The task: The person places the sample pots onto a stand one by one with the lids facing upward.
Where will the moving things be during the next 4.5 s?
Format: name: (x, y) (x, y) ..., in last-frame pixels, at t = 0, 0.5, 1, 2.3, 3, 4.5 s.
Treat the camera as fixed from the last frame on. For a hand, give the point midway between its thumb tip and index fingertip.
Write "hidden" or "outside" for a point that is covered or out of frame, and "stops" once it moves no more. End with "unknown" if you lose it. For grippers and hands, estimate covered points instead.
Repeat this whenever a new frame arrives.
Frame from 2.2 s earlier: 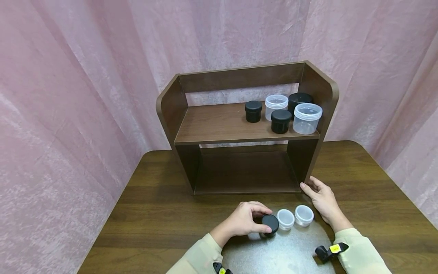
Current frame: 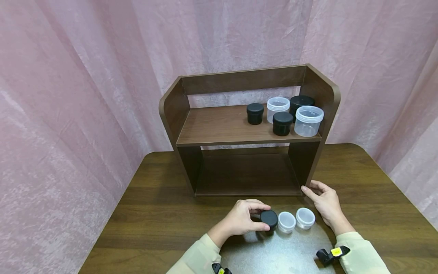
small black lidded pot: (268, 221) (265, 214) (256, 200) (247, 169) (242, 136) (238, 115)
left hand: (268, 217) (263, 211) (255, 197) (245, 166) (240, 131) (237, 108)

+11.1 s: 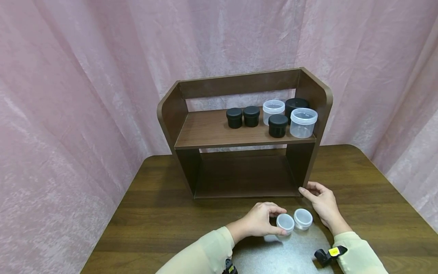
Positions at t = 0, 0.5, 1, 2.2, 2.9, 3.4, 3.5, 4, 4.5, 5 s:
small clear lidded pot: (285, 225) (285, 224) (284, 223) (272, 195) (259, 168) (260, 153) (259, 148) (254, 127) (254, 122) (259, 122)
left hand: (284, 221) (284, 221) (283, 220) (271, 191) (257, 164) (258, 148) (256, 143) (252, 121) (253, 116) (258, 116)

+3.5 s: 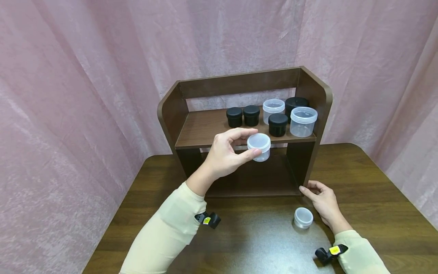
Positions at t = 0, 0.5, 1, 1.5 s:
small clear lidded pot: (259, 147) (254, 126) (254, 121) (259, 121)
left hand: (256, 143) (252, 121) (253, 115) (258, 115)

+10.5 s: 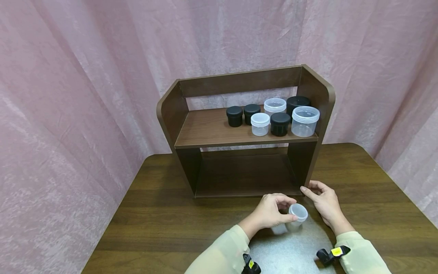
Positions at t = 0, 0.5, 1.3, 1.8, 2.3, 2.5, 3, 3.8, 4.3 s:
small clear lidded pot: (298, 215) (294, 208) (285, 201) (278, 199) (270, 195) (266, 191) (248, 167) (230, 124) (234, 120)
left hand: (294, 210) (291, 204) (281, 198) (273, 195) (264, 192) (259, 187) (241, 164) (224, 119) (228, 115)

